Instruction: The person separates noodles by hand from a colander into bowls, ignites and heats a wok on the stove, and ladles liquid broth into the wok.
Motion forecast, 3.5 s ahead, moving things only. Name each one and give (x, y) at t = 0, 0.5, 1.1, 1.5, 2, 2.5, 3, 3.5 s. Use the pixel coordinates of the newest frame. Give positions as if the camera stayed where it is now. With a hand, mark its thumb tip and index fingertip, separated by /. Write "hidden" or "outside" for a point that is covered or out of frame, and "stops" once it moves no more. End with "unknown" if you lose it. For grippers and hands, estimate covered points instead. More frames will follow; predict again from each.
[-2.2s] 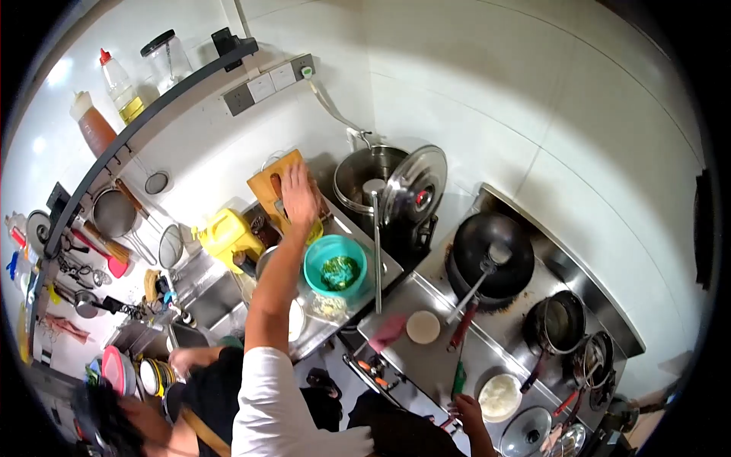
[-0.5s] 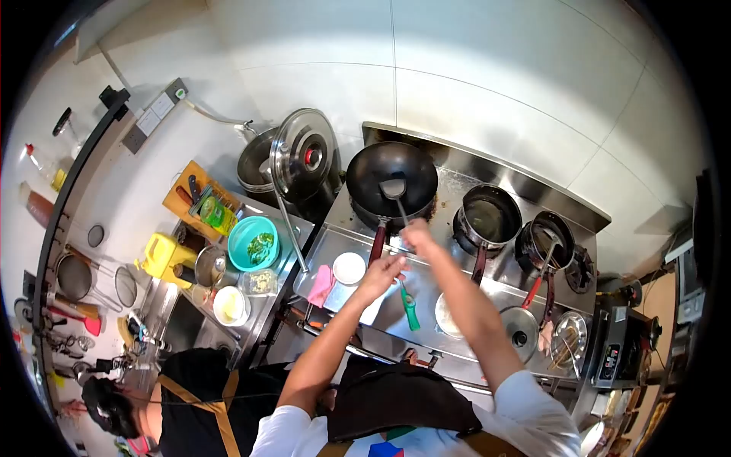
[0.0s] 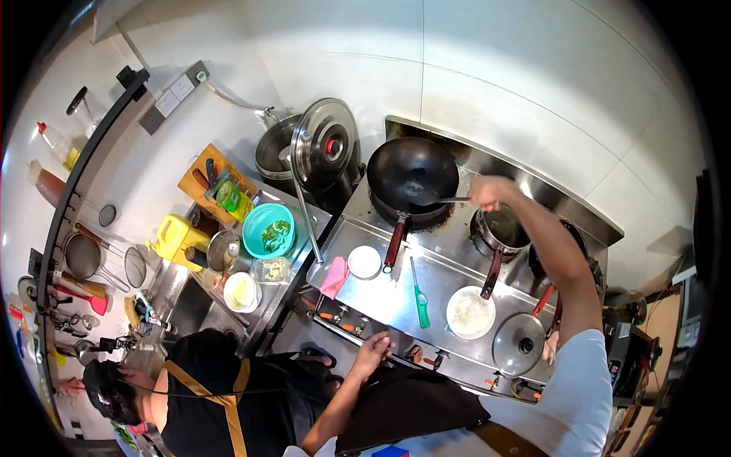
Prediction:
metal wok spatula: (443, 200) (420, 167) (511, 229) (433, 209) (422, 210) stops
left hand: (387, 339)/(388, 335) (381, 347)/(380, 342) (408, 350)/(405, 343) (388, 367)/(386, 362) (377, 377)/(383, 373) (418, 406)/(429, 399) (470, 439)/(471, 437) (505, 446)/(504, 446)
right hand: (475, 205)/(478, 209) (441, 215)/(443, 202) (516, 290)/(507, 282) (453, 241)/(451, 242) (454, 278)/(441, 281) (513, 382)/(477, 373) (519, 444)/(495, 424) (574, 453)/(561, 436)

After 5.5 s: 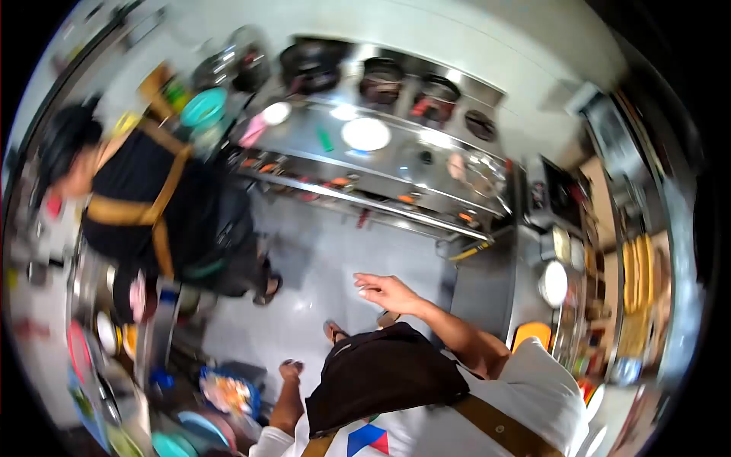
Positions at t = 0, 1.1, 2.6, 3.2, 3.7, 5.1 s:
small steel pot of liquid: (170, 134) (170, 134) (170, 134) (170, 134) (170, 134) (167, 100)
small steel ladle: hidden hidden hidden (171, 134) (171, 134) (169, 104)
left hand: (288, 358)/(291, 355) (393, 258)/(390, 261) (331, 253)/(325, 256) (283, 254)/(280, 263) (203, 181)/(206, 186) (163, 117)/(161, 118)
right hand: (366, 292)/(361, 276) (531, 246)/(527, 244) (373, 143)/(368, 144) (319, 82)/(323, 82) (317, 82)/(317, 84) (218, 93)/(216, 102)

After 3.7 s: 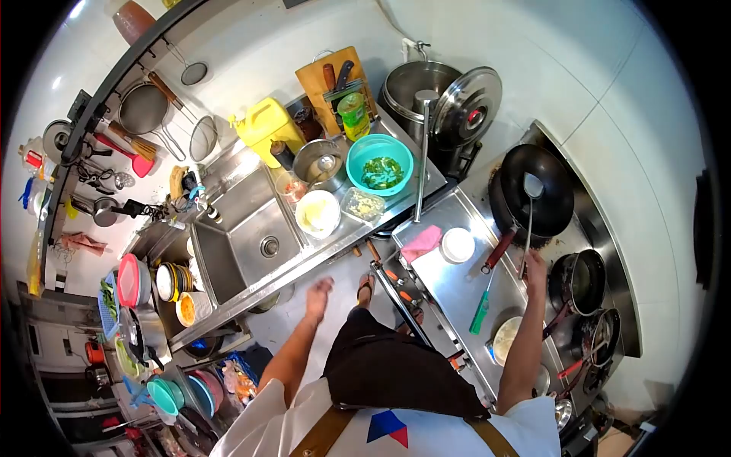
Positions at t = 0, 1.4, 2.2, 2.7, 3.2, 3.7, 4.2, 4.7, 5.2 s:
small steel pot of liquid: (320, 166) (327, 152) (491, 162) (525, 163) (515, 156) (517, 155) (514, 162) (379, 146) (317, 155)
small steel ladle: (319, 173) (328, 161) (481, 190) (544, 184) (564, 213) (569, 215) (539, 184) (395, 166) (332, 158)
left hand: (329, 281)/(331, 281) (310, 176)/(306, 178) (464, 165)/(456, 164) (511, 162)/(504, 159) (503, 153)/(498, 150) (504, 152)/(500, 152) (496, 158)/(490, 157) (349, 156)/(343, 159) (302, 167)/(299, 172)
right hand: (527, 254)/(526, 252) (405, 217)/(396, 220) (502, 212)/(499, 212) (563, 203)/(566, 211) (566, 238)/(568, 231) (565, 244)/(572, 233) (555, 218)/(550, 212) (531, 212)/(538, 212) (536, 258)/(541, 254)

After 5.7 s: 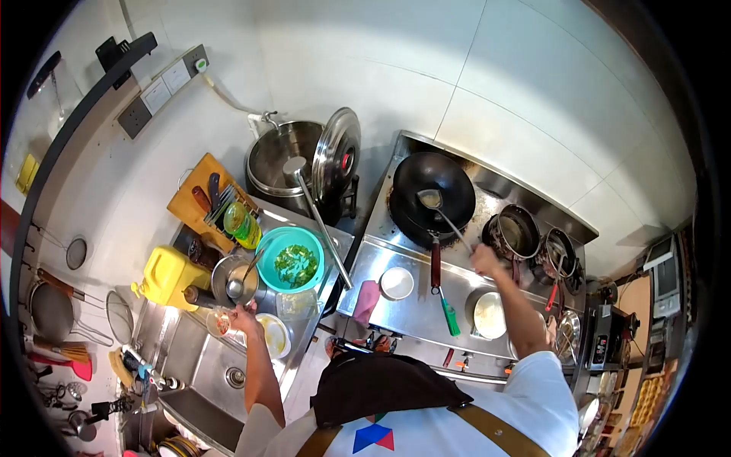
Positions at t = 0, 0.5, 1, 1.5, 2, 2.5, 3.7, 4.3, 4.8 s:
metal wok spatula: (448, 222) (447, 208) (448, 221) (451, 225) (444, 235) (441, 247) stops
clear cup of chopped red chili: (220, 322) (220, 322) (220, 322) (220, 322) (220, 322) (220, 322) (221, 322) (219, 343) (324, 344)
left hand: (238, 301)/(237, 307) (273, 322)/(274, 327) (356, 327)/(358, 325) (379, 349)/(376, 347) (354, 353)/(358, 350) (391, 358)/(388, 355) (223, 340)/(226, 340) (212, 357)/(207, 359) (307, 351)/(299, 350)
right hand: (472, 254)/(474, 255) (491, 233)/(490, 228) (477, 250)/(476, 248) (450, 256)/(445, 256) (453, 259)/(443, 260) (450, 282)/(450, 277) (393, 367)/(389, 362) (313, 372)/(309, 365) (338, 348)/(345, 340)

